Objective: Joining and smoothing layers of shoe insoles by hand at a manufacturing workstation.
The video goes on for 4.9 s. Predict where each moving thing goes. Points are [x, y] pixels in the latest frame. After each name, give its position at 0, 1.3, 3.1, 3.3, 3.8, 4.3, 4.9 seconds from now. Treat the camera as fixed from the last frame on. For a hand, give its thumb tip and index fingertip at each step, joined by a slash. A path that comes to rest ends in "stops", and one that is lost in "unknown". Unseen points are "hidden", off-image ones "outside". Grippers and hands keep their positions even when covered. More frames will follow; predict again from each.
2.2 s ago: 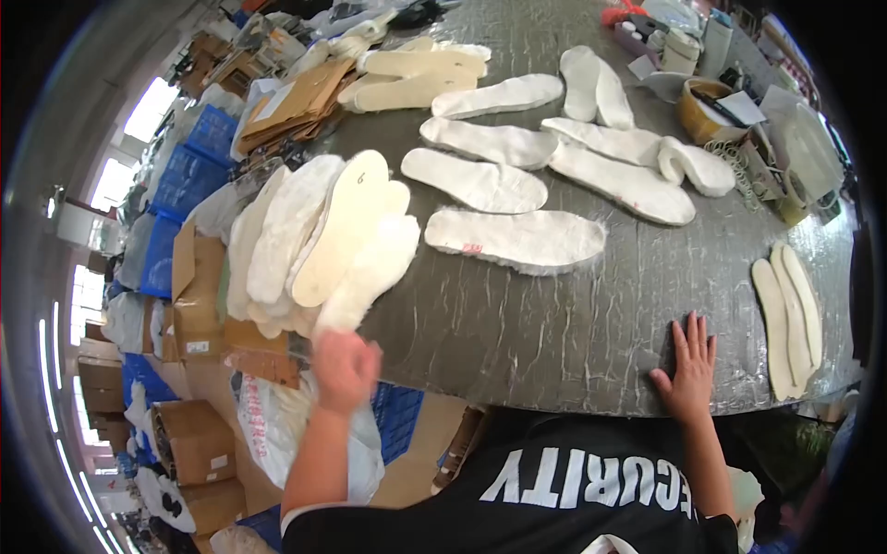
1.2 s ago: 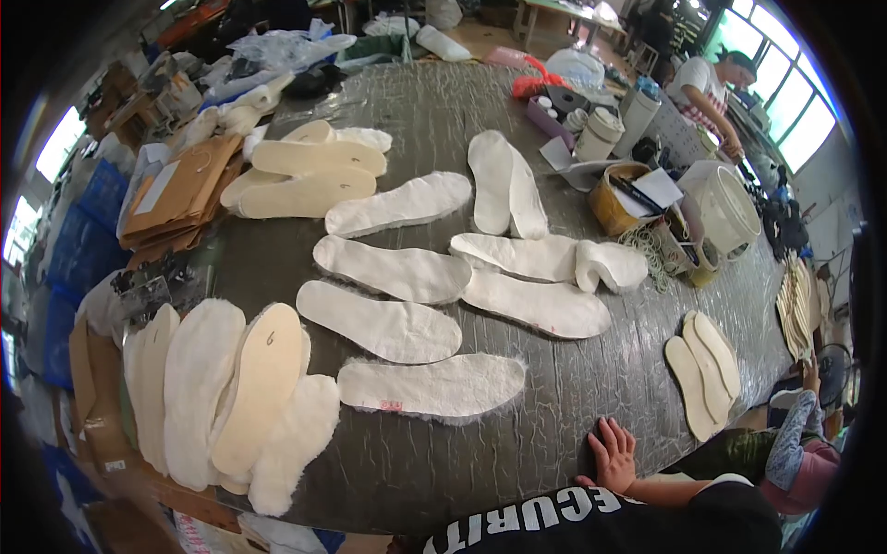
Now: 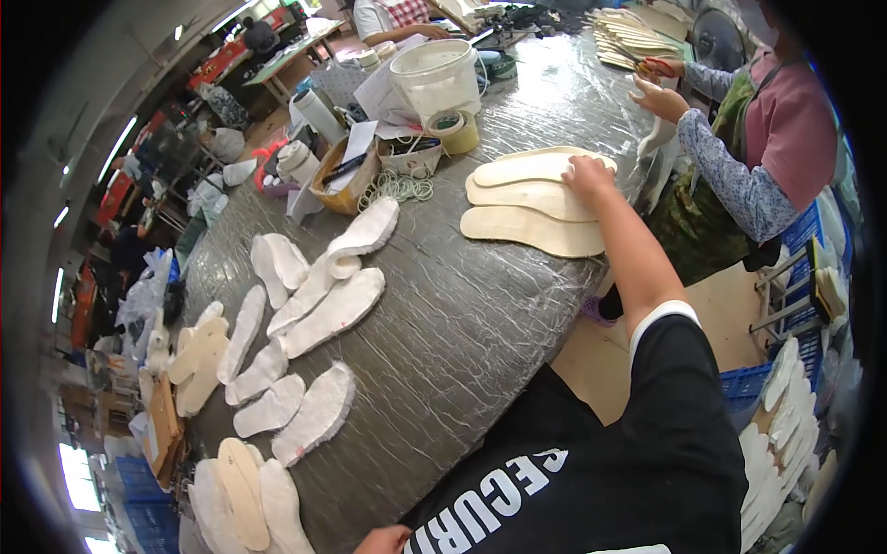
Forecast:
beige felt insole marked 6: [541, 169] [521, 272] [392, 493] [422, 473] [377, 439] [325, 497] [402, 450]
white fleece insole with red stamp: [316, 413] [316, 413] [443, 372] [450, 366] [452, 358] [417, 444] [453, 424]
left hand: [414, 547]/[412, 538] [465, 211]/[459, 217] [378, 527]/[391, 497] [405, 496]/[432, 480] [403, 477]/[351, 440] [360, 525]/[311, 512] [412, 503]/[381, 466]
right hand: [568, 179]/[575, 163] [551, 286]/[545, 269] [496, 348]/[499, 336] [475, 412]/[462, 378] [428, 394]/[414, 350] [431, 484]/[373, 463] [471, 386]/[456, 385]

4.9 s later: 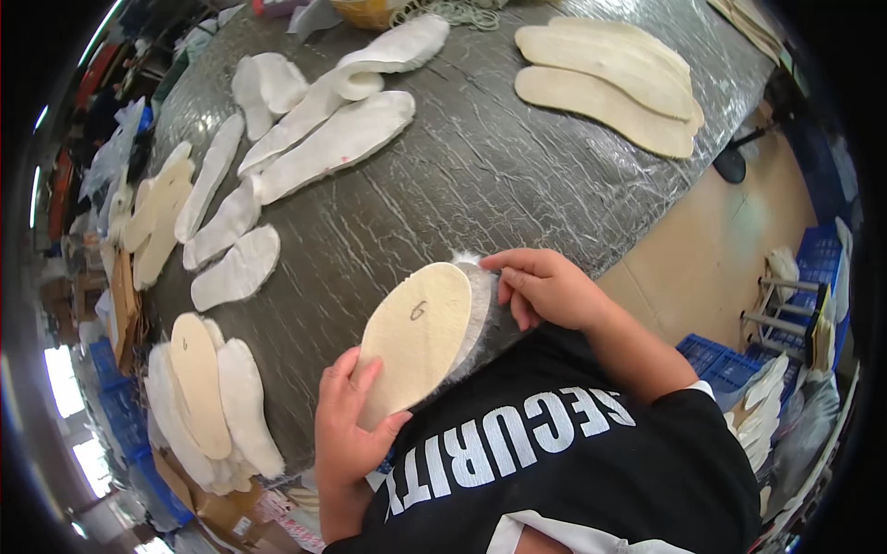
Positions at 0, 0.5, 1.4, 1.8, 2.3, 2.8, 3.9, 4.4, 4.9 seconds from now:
beige felt insole marked 6: [407, 346] [415, 344] [424, 336] [426, 335] [430, 327] [423, 346] [436, 320] [408, 365] [400, 366]
white fleece insole with red stamp: [474, 316] [478, 326] [478, 329] [475, 334] [474, 329] [394, 329] [351, 358] [370, 364] [368, 355]
left hand: [409, 416]/[374, 363] [415, 417]/[385, 368] [417, 410]/[391, 363] [416, 405]/[393, 358] [417, 395]/[397, 347] [424, 408]/[382, 350] [363, 369]/[361, 364] [361, 378]/[367, 375] [359, 370]/[366, 369]
right hand: [508, 271]/[486, 264] [496, 281]/[471, 282] [493, 283]/[468, 286] [494, 283]/[468, 281] [491, 287]/[470, 258] [480, 373]/[400, 316] [399, 386]/[361, 363] [399, 368]/[386, 359] [395, 353]/[390, 342]

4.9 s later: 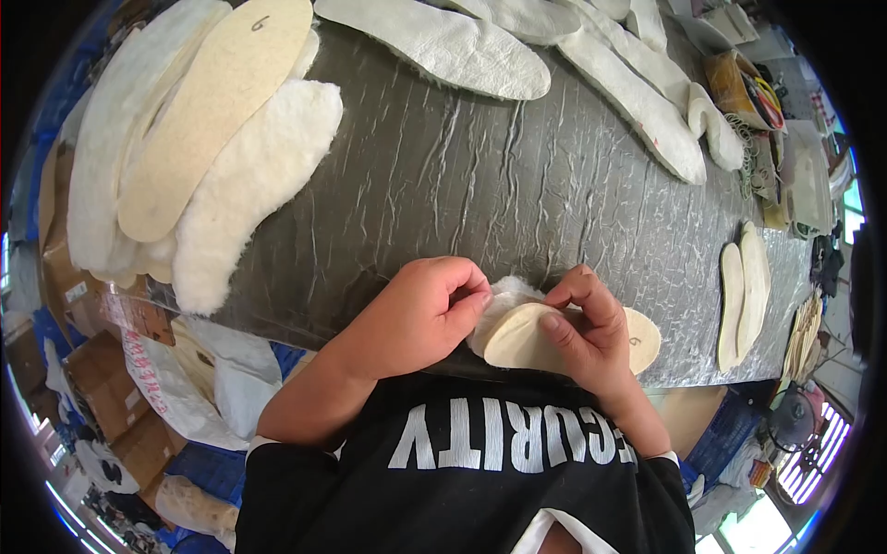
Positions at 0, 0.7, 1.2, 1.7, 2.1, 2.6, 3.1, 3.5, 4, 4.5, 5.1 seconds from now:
white fleece insole with red stamp: [510, 295] [527, 291] [532, 286] [534, 291] [536, 299] [534, 305] [534, 308] [536, 308] [532, 307] [530, 314] [535, 321]
left hand: [478, 295]/[481, 299] [502, 299]/[499, 308] [496, 317]/[503, 300] [505, 332]/[508, 297] [508, 330]/[512, 303] [491, 310]/[496, 320] [492, 308]/[487, 309] [503, 319]/[496, 322] [513, 357]/[503, 324] [501, 345]/[492, 335] [496, 359]/[508, 325]
right hand: [538, 321]/[546, 307] [542, 315]/[554, 307] [543, 310]/[558, 305] [538, 318]/[555, 315] [531, 327]/[549, 320] [528, 335]/[542, 323] [532, 345]/[550, 334] [533, 335]/[548, 324] [524, 337]/[541, 322] [524, 335]/[549, 307] [538, 345]/[555, 325]

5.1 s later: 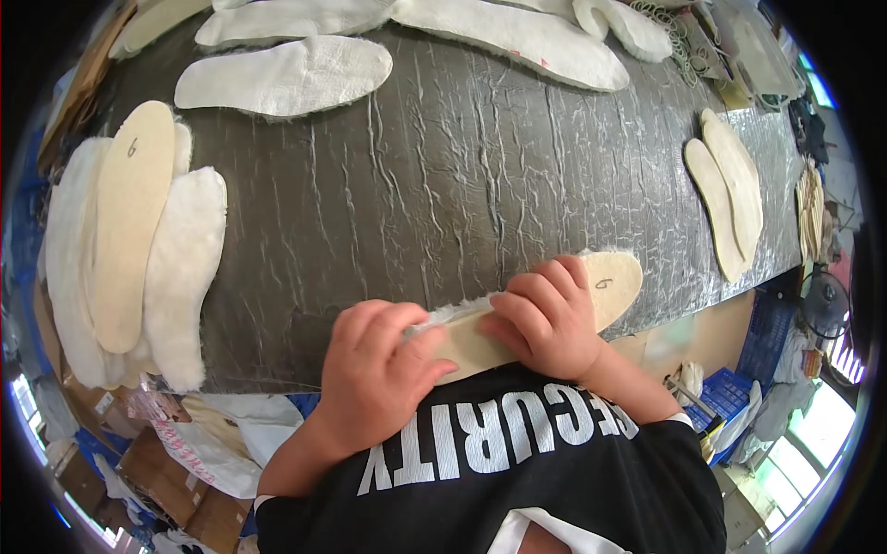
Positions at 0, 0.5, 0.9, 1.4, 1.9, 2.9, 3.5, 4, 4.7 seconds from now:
beige felt insole marked 6: [502, 330] [511, 317] [503, 324] [500, 315] [500, 341] [533, 361] [548, 373] [507, 395] [474, 420]
white fleece insole with red stamp: [471, 306] [507, 298] [504, 299] [500, 336] [504, 356] [536, 342] [536, 367] [490, 379] [467, 400]
left hand: [441, 358]/[433, 323] [448, 383]/[462, 365] [442, 398]/[458, 353] [445, 373]/[440, 319] [451, 356]/[466, 346] [477, 383]/[470, 355] [485, 380]/[462, 360] [437, 376]/[430, 370] [442, 429]/[439, 418]
right hand: [491, 326]/[496, 303] [521, 358]/[501, 339] [515, 363]/[498, 332] [580, 328]/[556, 300] [541, 368]/[527, 337] [488, 320]/[470, 324] [492, 365]/[487, 356] [478, 367]/[475, 366] [484, 422]/[464, 409]

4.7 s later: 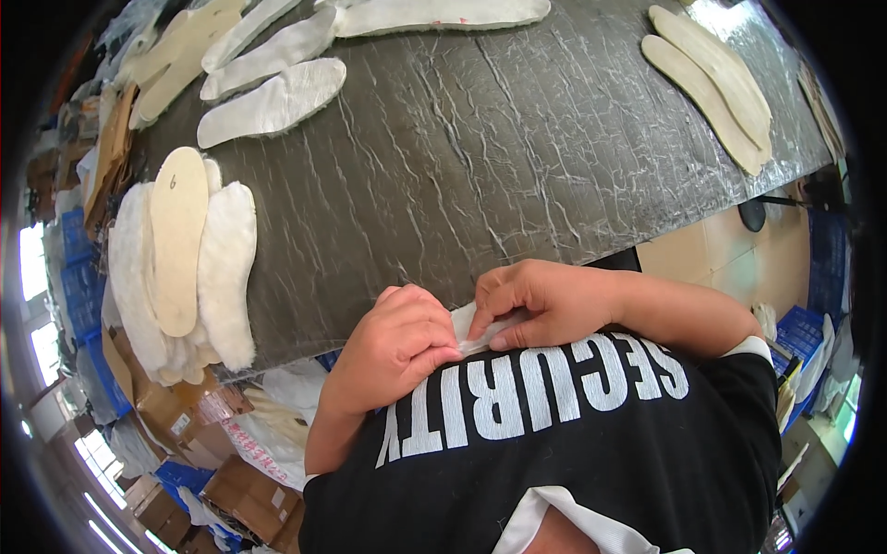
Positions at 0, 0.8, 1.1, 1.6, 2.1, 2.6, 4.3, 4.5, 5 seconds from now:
beige felt insole marked 6: [485, 348] [464, 330] [456, 314] [450, 316] [444, 304] [454, 284] [449, 294] [452, 299] [457, 302]
white fleece insole with red stamp: [474, 327] [460, 315] [433, 305] [439, 301] [435, 282] [453, 263] [431, 272] stops
left hand: [455, 360]/[448, 347] [424, 323]/[426, 319] [413, 299]/[417, 299] [429, 271]/[434, 282] [433, 274]/[429, 282] [418, 268]/[414, 277] [414, 262]/[426, 264] [423, 277]/[432, 282] [433, 293]/[422, 297]
right hand: [495, 348]/[475, 338] [487, 344]/[466, 309] [477, 319]/[456, 302] [462, 319]/[463, 311] [467, 307]/[461, 291] [471, 300]/[468, 265] [458, 291]/[454, 277] [462, 289]/[456, 277] [460, 286]/[453, 270]

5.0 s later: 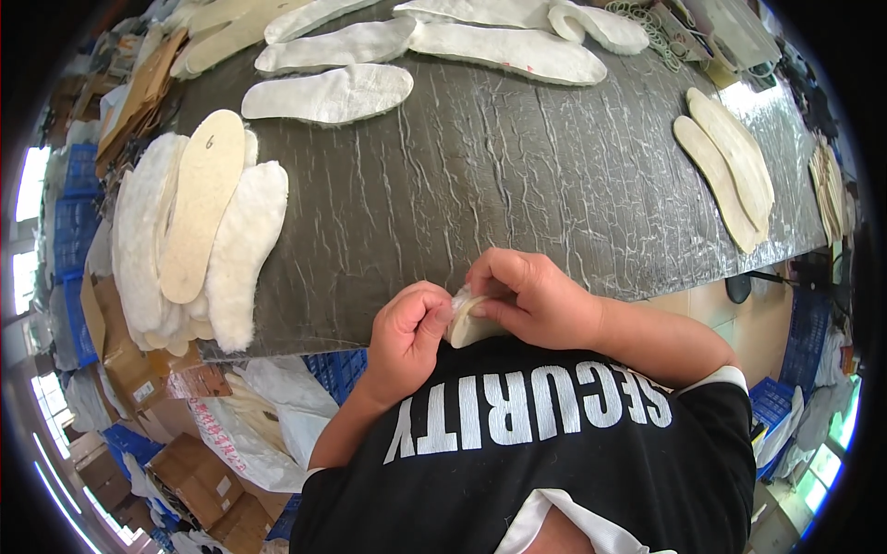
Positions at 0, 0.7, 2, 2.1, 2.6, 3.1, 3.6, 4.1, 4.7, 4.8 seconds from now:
beige felt insole marked 6: [477, 325] [502, 327] [497, 252] [400, 242] [138, 210] hidden hidden hidden hidden hidden
white fleece insole with red stamp: [463, 298] [469, 287] [505, 290] [419, 287] [126, 212] [120, 225] [120, 225] [120, 225] [135, 208] [131, 212]
plain white fleece insole: [328, 94] [328, 94] [328, 94] [328, 94] [328, 94] [348, 112] [552, 238] [536, 260] stops
left hand: [456, 313]/[443, 315] [461, 297]/[450, 300] [400, 292]/[423, 245] [314, 282]/[315, 224] [117, 278]/[109, 281] [298, 253]/[288, 244] [459, 253]/[457, 242] [196, 174]/[183, 167] [146, 221]/[118, 225] [141, 229]/[120, 231]
right hand: [482, 311]/[480, 295] [486, 319]/[484, 288] [571, 276]/[591, 204] [584, 265]/[608, 200] [512, 178]/[515, 161] [427, 131]/[432, 119] [633, 236]/[636, 206] [653, 220]/[649, 214] [657, 214]/[653, 210] [655, 212]/[651, 209]

